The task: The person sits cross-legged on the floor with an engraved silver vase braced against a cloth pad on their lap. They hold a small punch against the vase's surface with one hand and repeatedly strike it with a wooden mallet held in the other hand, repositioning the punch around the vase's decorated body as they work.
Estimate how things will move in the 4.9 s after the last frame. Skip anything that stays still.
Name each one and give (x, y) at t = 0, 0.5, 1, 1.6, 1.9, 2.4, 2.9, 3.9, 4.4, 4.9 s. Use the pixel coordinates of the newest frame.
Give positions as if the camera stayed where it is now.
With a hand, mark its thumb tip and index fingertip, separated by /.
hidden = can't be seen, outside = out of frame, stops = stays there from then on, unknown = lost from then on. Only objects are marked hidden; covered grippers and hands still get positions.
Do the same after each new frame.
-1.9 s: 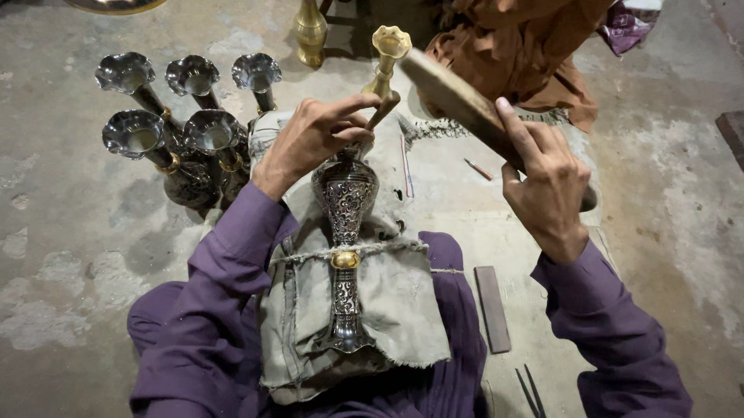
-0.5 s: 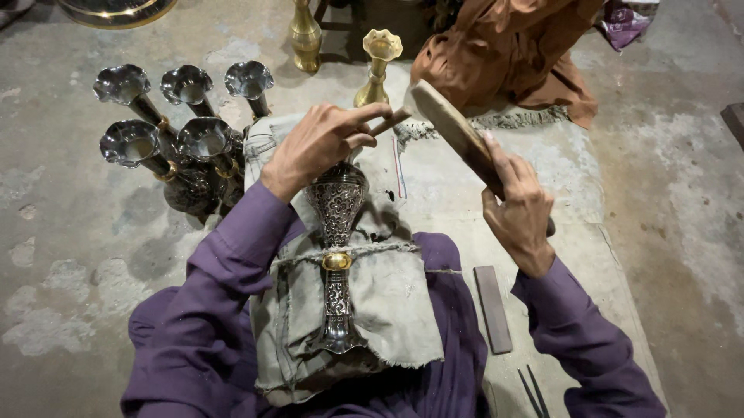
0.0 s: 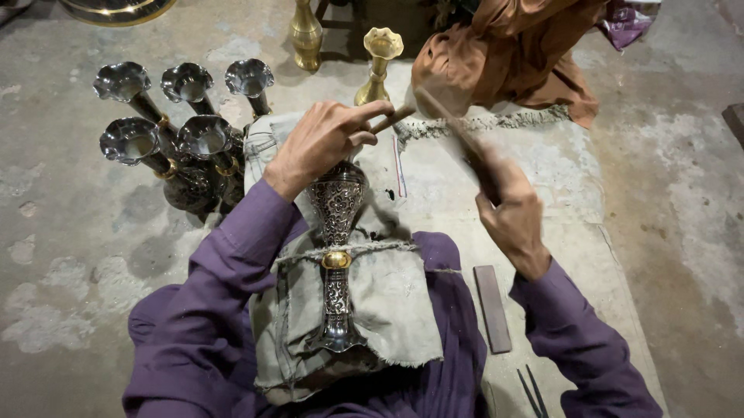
flat wooden mallet: (471, 149) (449, 164) (482, 125) (370, 340) (360, 354) (370, 360) (455, 267) (486, 147) (491, 135) (504, 128)
small engraving punch: (389, 122) (358, 111) (367, 114) (281, 90) (303, 97) (328, 100) (384, 120) (393, 121) stops
engraved silver vase with gold band: (337, 238) (337, 238) (337, 238) (337, 238) (353, 234) (357, 238) stops
left hand: (374, 141)/(392, 107) (349, 135)/(356, 100) (357, 137)/(366, 100) (297, 106)/(270, 67) (318, 119)/(298, 76) (339, 125)/(323, 85) (377, 141)/(387, 99) (382, 142)/(397, 104) stops
right hand: (485, 185)/(495, 135) (469, 186)/(443, 141) (504, 148)/(484, 102) (400, 340)/(383, 313) (383, 342)/(370, 325) (405, 349)/(385, 326) (433, 303)/(435, 279) (503, 178)/(509, 129) (500, 177)/(512, 131) (499, 176)/(515, 124)

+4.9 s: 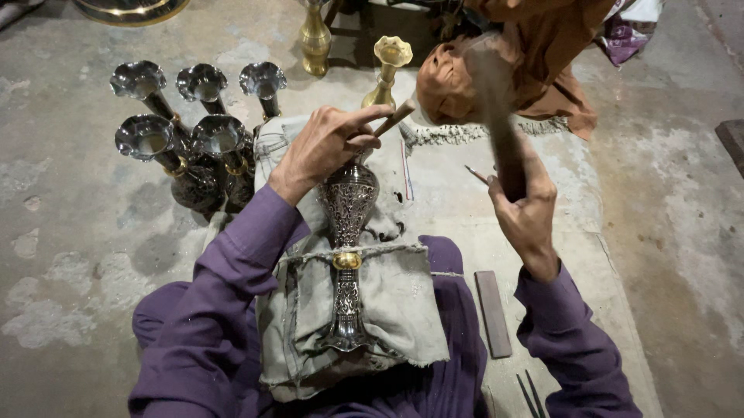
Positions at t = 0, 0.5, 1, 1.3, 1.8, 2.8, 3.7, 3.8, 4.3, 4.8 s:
flat wooden mallet: (502, 130) (508, 121) (504, 129) (477, 153) (473, 151) (483, 108) (487, 122) (492, 95) (501, 92) (491, 149)
small engraving punch: (391, 121) (391, 122) (392, 121) (392, 121) (378, 116) (378, 113) (379, 114) (379, 114) (380, 113) (367, 111)
left hand: (377, 144)/(394, 106) (378, 142)/(392, 107) (380, 139)/(397, 105) (380, 139)/(396, 105) (368, 139)/(376, 99) (371, 138)/(377, 102) (370, 135)/(378, 96) (370, 136)/(379, 98) (370, 136)/(379, 98) (366, 137)/(367, 97)
right hand: (495, 180)/(514, 126) (493, 174)/(509, 124) (493, 187)/(503, 134) (491, 189)/(499, 134) (482, 175)/(477, 124) (501, 144)/(503, 87) (505, 146)/(494, 88) (503, 143)/(506, 80) (511, 146)/(510, 84) (500, 165)/(473, 126)

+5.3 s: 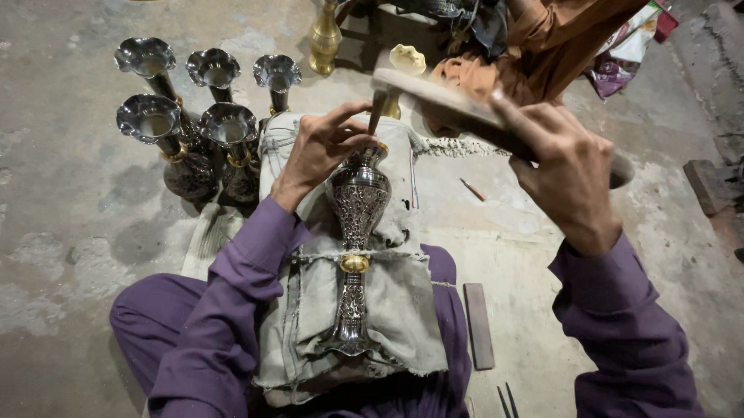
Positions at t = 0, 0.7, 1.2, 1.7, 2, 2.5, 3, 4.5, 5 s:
flat wooden mallet: (498, 125) (496, 126) (494, 127) (497, 128) (500, 117) (499, 126) (492, 72) (493, 106) (495, 108)
small engraving punch: (377, 114) (377, 112) (379, 113) (378, 111) (379, 108) (371, 110) (360, 105) stops
left hand: (372, 139)/(377, 102) (372, 139)/(376, 98) (372, 138)/(378, 100) (371, 136)/(378, 97) (370, 136)/(377, 95) (368, 136)/(373, 94) (364, 134)/(360, 93) stops
right hand: (513, 144)/(501, 94) (513, 152)/(506, 94) (513, 150)/(503, 92) (513, 155)/(507, 100) (517, 152)/(517, 97) (519, 164)/(508, 99) (508, 121)/(503, 60) (506, 127)/(488, 70) (509, 124)/(498, 72)

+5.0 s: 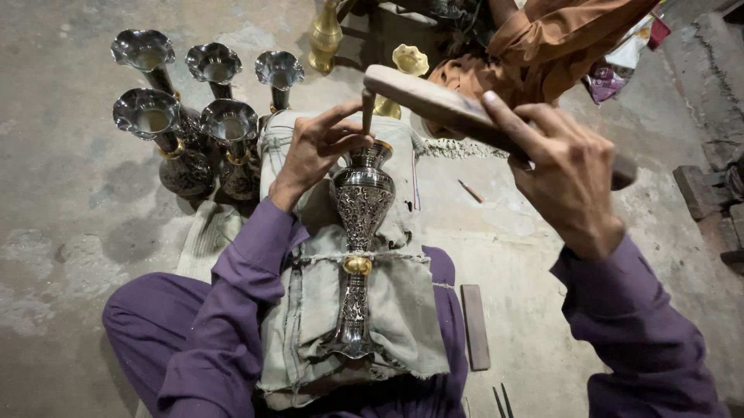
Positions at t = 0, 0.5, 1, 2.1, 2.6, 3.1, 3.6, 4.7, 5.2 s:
flat wooden mallet: (494, 125) (499, 127) (497, 129) (513, 79) (485, 129) (513, 105) (511, 122) (321, 363) (356, 372)
small engraving punch: (367, 114) (367, 113) (365, 117) (385, 113) (398, 121) (398, 121) (409, 127) (321, 94) (328, 104)
left hand: (366, 141)/(367, 103) (365, 141)/(368, 101) (364, 140)/(366, 98) (376, 138)/(388, 98) (385, 142)/(402, 107) (383, 140)/(403, 107) (393, 141)/(416, 115) (331, 119)/(316, 78) (335, 129)/(328, 92)
right hand: (506, 140)/(498, 94) (514, 143)/(504, 102) (513, 146)/(491, 104) (515, 151)/(520, 92) (513, 170)/(507, 123) (492, 168)/(494, 136) (487, 179)/(497, 148) (352, 347)/(347, 334) (395, 372)/(384, 336)

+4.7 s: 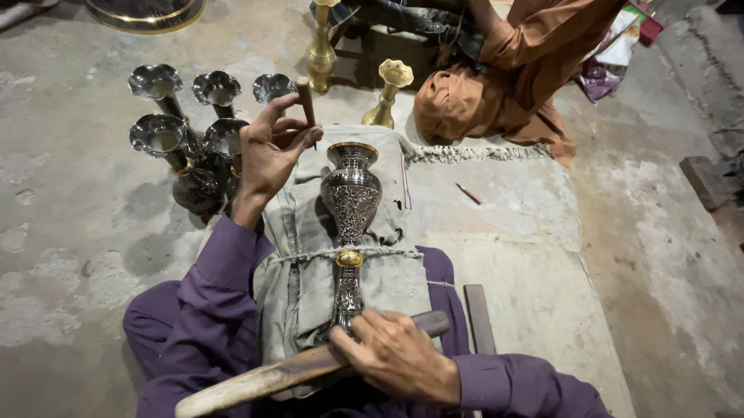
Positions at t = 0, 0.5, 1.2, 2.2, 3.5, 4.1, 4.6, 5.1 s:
flat wooden mallet: (320, 363) (355, 373) (503, 257) (474, 174) (478, 185) (476, 179) (486, 179) (462, 180)
small engraving punch: (308, 108) (315, 117) (399, 139) (404, 144) (404, 146) (405, 146) (407, 146) (401, 143)
left hand: (319, 131)/(303, 94) (324, 140)/(315, 107) (386, 160)/(405, 126) (391, 163)/(408, 131) (391, 163)/(408, 138) (392, 163)/(410, 140) (395, 162)/(412, 138) (388, 157)/(407, 130)
right hand: (350, 348)/(344, 334) (395, 372)/(381, 336) (424, 272)/(442, 263) (485, 214)/(498, 173) (473, 217)/(484, 176) (476, 213)/(494, 175) (475, 217)/(496, 178) (469, 217)/(478, 176)

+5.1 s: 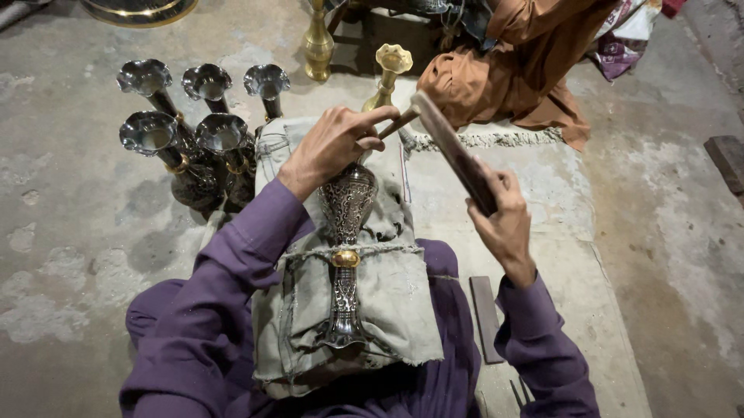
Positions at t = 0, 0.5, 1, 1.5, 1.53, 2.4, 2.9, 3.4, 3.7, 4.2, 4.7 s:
flat wooden mallet: (463, 163) (473, 153) (476, 154) (480, 155) (491, 145) (474, 158) (471, 171) (477, 138) (491, 112) (498, 99) (496, 105)
right hand: (471, 203)/(479, 159) (486, 191)/(491, 141) (487, 191)/(496, 145) (486, 191)/(500, 143) (483, 190)/(501, 143) (486, 197)/(491, 149) (484, 203)/(482, 158) (490, 172)/(494, 126) (504, 156)/(510, 100) (498, 157)/(513, 102) (495, 162)/(504, 109)

